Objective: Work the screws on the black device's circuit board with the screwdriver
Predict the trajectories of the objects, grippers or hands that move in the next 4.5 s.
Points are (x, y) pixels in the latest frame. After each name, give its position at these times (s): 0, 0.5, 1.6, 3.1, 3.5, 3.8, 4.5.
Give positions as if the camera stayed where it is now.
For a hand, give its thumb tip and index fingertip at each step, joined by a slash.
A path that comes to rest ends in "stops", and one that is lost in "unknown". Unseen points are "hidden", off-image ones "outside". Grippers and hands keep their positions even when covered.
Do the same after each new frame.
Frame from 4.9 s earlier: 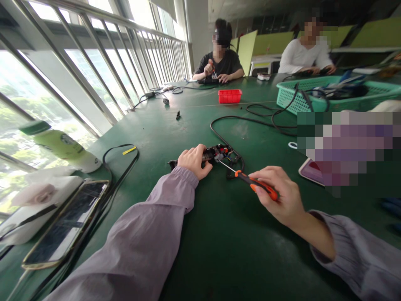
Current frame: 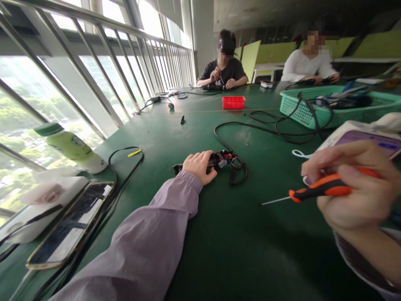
orange and black screwdriver: (320, 189) (270, 175) (260, 183) (261, 185) (261, 184) (261, 185) (260, 180)
right hand: (328, 165)/(312, 164) (276, 174)/(270, 173) (264, 187)/(264, 174) (271, 188)/(259, 179) (267, 188)/(260, 184) (268, 189)/(265, 178) (267, 192)/(276, 176)

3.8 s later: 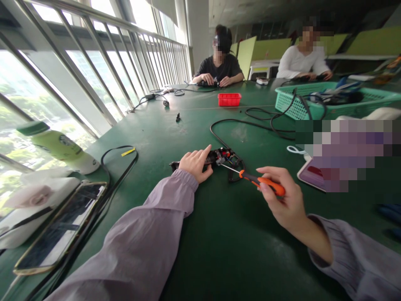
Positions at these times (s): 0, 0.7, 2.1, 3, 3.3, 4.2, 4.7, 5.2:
orange and black screwdriver: (256, 181) (254, 176) (253, 183) (249, 182) (244, 194) (235, 196) (259, 163) (255, 178)
black corded device with exposed circuit board: (207, 159) (207, 158) (207, 158) (207, 159) (198, 158) (133, 157) (210, 163) (210, 156)
left hand: (209, 165)/(210, 146) (212, 164)/(211, 147) (212, 162)/(211, 146) (212, 165)/(209, 154) (202, 163)/(198, 152) (138, 161)/(131, 151) (211, 170)/(216, 156) (211, 158)/(211, 149)
right hand: (262, 184)/(259, 174) (261, 188)/(270, 171) (254, 188)/(255, 178) (253, 189)/(251, 181) (247, 198)/(242, 195) (242, 203)/(233, 196) (262, 173)/(252, 160) (258, 185)/(250, 178)

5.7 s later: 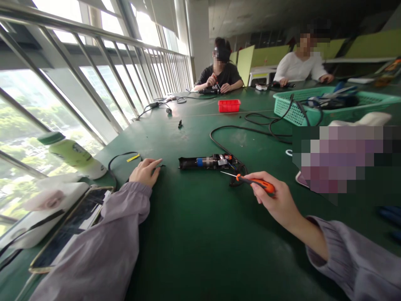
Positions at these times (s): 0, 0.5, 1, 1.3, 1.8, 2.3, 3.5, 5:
orange and black screwdriver: (249, 181) (263, 174) (260, 175) (257, 182) (251, 184) (251, 184) (252, 181) (255, 179)
left hand: (158, 167)/(161, 161) (181, 175)/(183, 177) (218, 178)/(220, 180) (205, 169)/(207, 169) (208, 162)/(213, 160) (210, 161)/(214, 161) (214, 189)/(217, 180) (217, 162)/(217, 163)
right hand: (253, 185)/(246, 182) (265, 178)/(264, 174) (258, 178)/(258, 177) (254, 187)/(254, 185) (248, 191)/(248, 188) (247, 192)/(247, 188) (249, 187)/(248, 184) (253, 183)/(250, 180)

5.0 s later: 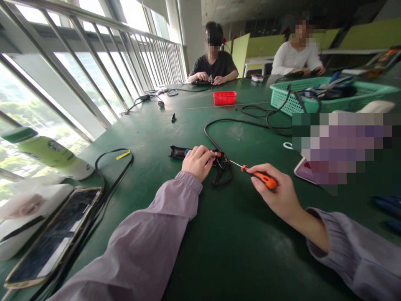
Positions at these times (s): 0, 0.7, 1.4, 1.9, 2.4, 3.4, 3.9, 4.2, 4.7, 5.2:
orange and black screwdriver: (254, 174) (255, 174) (246, 177) (255, 172) (255, 171) (255, 168) (252, 176) (252, 176) (254, 171) (253, 172)
left hand: (213, 157)/(214, 158) (213, 160)/(213, 161) (203, 164)/(204, 148) (207, 167)/(203, 152) (207, 167)/(203, 152) (207, 167)/(203, 151) (208, 167)/(203, 152) (208, 167)/(203, 151) (207, 167)/(205, 150) (208, 167)/(206, 149)
right hand: (252, 178)/(250, 175) (256, 184)/(252, 177) (248, 186)/(242, 180) (260, 179)/(266, 164) (259, 179)/(265, 167) (261, 178)/(270, 160) (254, 180)/(256, 171) (254, 181)/(256, 171) (258, 178)/(262, 164) (261, 181)/(266, 162)

